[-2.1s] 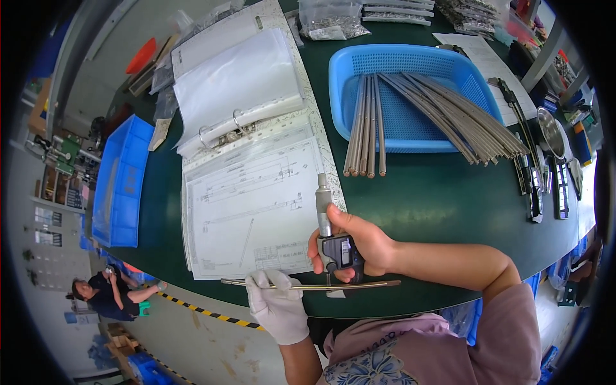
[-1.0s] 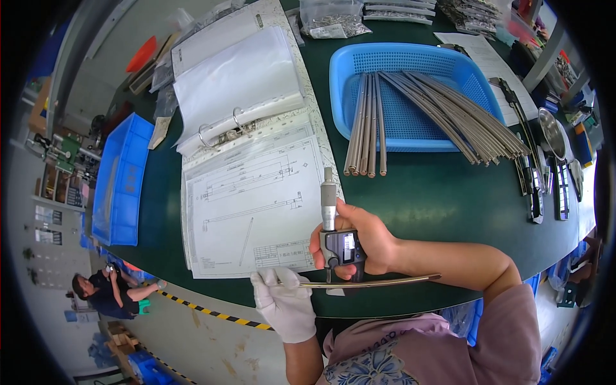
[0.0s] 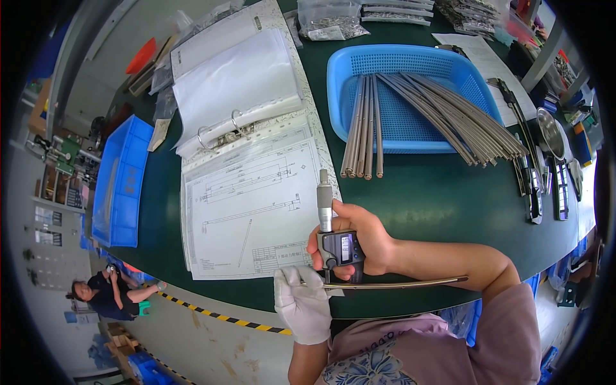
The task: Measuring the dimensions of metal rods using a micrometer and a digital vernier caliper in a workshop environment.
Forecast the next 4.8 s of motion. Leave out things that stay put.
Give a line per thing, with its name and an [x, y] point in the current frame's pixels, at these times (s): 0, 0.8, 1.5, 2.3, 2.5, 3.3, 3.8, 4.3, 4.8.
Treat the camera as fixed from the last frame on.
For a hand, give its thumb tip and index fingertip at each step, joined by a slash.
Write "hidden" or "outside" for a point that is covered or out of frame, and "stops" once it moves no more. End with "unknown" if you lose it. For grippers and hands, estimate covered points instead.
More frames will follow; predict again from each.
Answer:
thin metal rod: [383, 286] [367, 287] [308, 279] [311, 282] [308, 285] [316, 282] [300, 290] [301, 288] [314, 298]
digital micrometer: [336, 241] [348, 247] [520, 202] [514, 179] [510, 199] stops
left hand: [274, 277]/[293, 282] [257, 279]/[270, 284] [226, 293]/[241, 296] [225, 293]/[244, 299] [225, 292]/[242, 299] [229, 290]/[249, 297] [295, 287]/[315, 296] [287, 282]/[307, 296] [324, 292]/[339, 286]
right hand: [336, 196]/[314, 251] [345, 214]/[325, 255] [518, 185]/[519, 180] [511, 189]/[511, 189] [438, 241]/[443, 243] [400, 268]/[402, 266] [395, 274]/[400, 269] [398, 274]/[403, 268] [404, 263]/[411, 265]

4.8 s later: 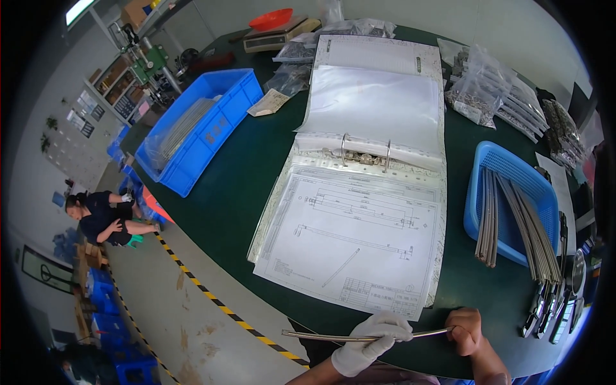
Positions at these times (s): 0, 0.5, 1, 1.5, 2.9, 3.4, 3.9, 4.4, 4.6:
thin metal rod: [368, 338] [363, 337] [403, 334] [401, 324] [402, 320] [375, 323] [352, 322] stops
short digital caliper: [564, 234] [564, 234] [564, 234] [564, 234] [578, 212] [545, 276] [509, 310] [481, 332] [472, 339]
small metal nut: [450, 329] [445, 331] hidden hidden hidden hidden hidden [473, 336] [473, 336]
left hand: [394, 338]/[406, 336] [388, 333]/[404, 336] [381, 335]/[390, 342] [371, 320]/[379, 334] [367, 313]/[377, 331] [357, 307]/[369, 328] [356, 296]/[369, 325] [341, 297]/[356, 330] [339, 297]/[354, 332]
right hand: [452, 334]/[452, 336] [447, 335]/[448, 337] [421, 332]/[429, 330] [558, 268]/[556, 267] [575, 229]/[583, 206] [536, 289]/[563, 254] [498, 338]/[522, 306] [477, 345]/[497, 327] [467, 350]/[485, 332]

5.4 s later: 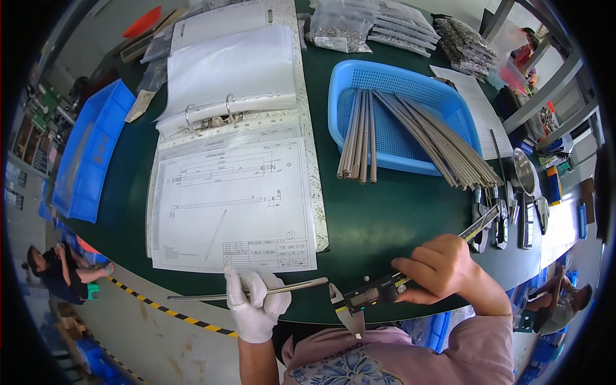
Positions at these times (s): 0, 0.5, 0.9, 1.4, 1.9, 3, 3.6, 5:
thin metal rod: [248, 295] [256, 300] [263, 305] [260, 302] [259, 303] [259, 301] [274, 294] [309, 276]
short digital caliper: [399, 279] [404, 282] [414, 283] [408, 282] [407, 281] [406, 281] [415, 272] [346, 300]
left hand: [222, 268]/[251, 305] [251, 277]/[270, 298] [282, 301]/[290, 305] [273, 296]/[284, 301] [270, 296]/[282, 302] [263, 291]/[283, 299] [290, 277]/[307, 272] [225, 294]/[309, 283]
right hand: [397, 291]/[405, 263] [402, 296]/[409, 264] [414, 297]/[419, 264] [408, 292]/[416, 265] [406, 291]/[413, 264] [406, 290]/[415, 267] [405, 295]/[418, 266] [342, 314]/[340, 289]

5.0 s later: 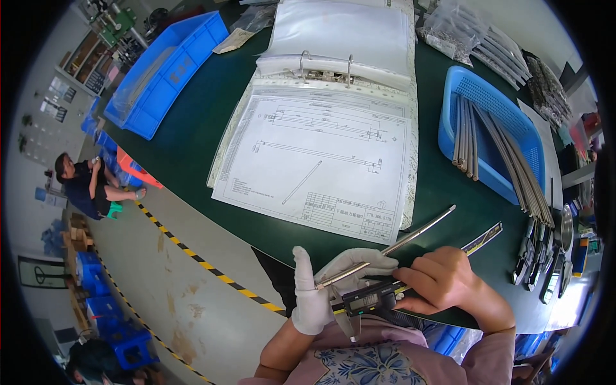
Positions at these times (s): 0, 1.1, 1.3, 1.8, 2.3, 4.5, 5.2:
thin metal rod: [387, 250] [388, 248] [388, 247] [389, 249] [390, 245] [362, 238] [363, 243]
short digital caliper: [399, 287] [395, 286] [393, 290] [390, 290] [386, 288] hidden [414, 278]
left hand: [294, 245]/[380, 258] [296, 240]/[376, 253] [301, 239]/[377, 252] [308, 241]/[377, 252] [305, 236]/[376, 247] [302, 241]/[324, 254] [296, 238]/[326, 254]
right hand: [398, 298]/[406, 273] [398, 296]/[404, 275] [393, 302]/[404, 280] [390, 301]/[398, 278] [389, 296]/[392, 275] unknown

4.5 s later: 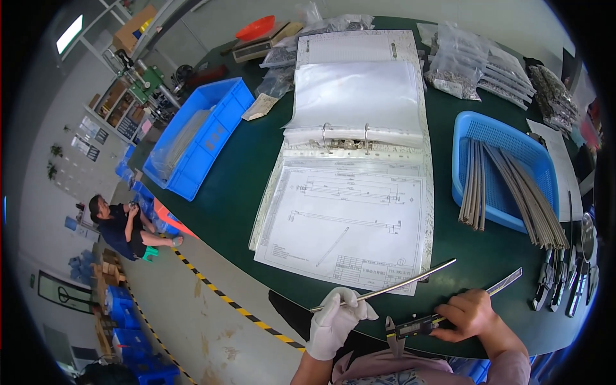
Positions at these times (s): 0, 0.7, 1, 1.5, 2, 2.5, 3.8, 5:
thin metal rod: [385, 290] [386, 293] [384, 297] [372, 295] [381, 293] [373, 295] [378, 291] [386, 291]
short digital caliper: hidden [438, 319] [437, 319] [443, 326] [574, 200] [557, 188] [567, 195] [567, 195]
long digital caliper: hidden hidden hidden [547, 199] [547, 199] [547, 199] hidden [445, 305]
left hand: [334, 295]/[352, 304] [328, 293]/[354, 305] [322, 293]/[351, 309] [294, 280]/[314, 297] [302, 275]/[317, 284] [298, 281]/[320, 283] [315, 273]/[338, 286] [363, 288]/[366, 271]

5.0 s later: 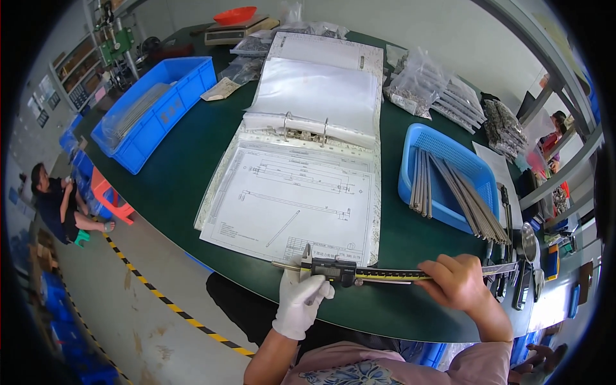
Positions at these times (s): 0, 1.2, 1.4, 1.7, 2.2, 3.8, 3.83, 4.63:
thin metal rod: [339, 275] [346, 293] [307, 296] [280, 293] [278, 282] [287, 280] [285, 281] [280, 287]
long digital caliper: [409, 275] [420, 279] [394, 283] [376, 284] [378, 262] [327, 261] [327, 261] [342, 261]
left hand: [316, 271]/[317, 255] [290, 265]/[309, 285] [242, 260]/[263, 276] [216, 251]/[233, 268] [205, 253]/[232, 251] [234, 254]/[232, 240] [228, 255]/[226, 241] [222, 256]/[214, 240]
right hand: [422, 282]/[428, 267] [390, 292]/[403, 269] [418, 293]/[434, 272] [431, 298]/[449, 275] [431, 291]/[451, 280] [407, 297]/[424, 280] [406, 295]/[420, 278] [397, 296]/[416, 281]

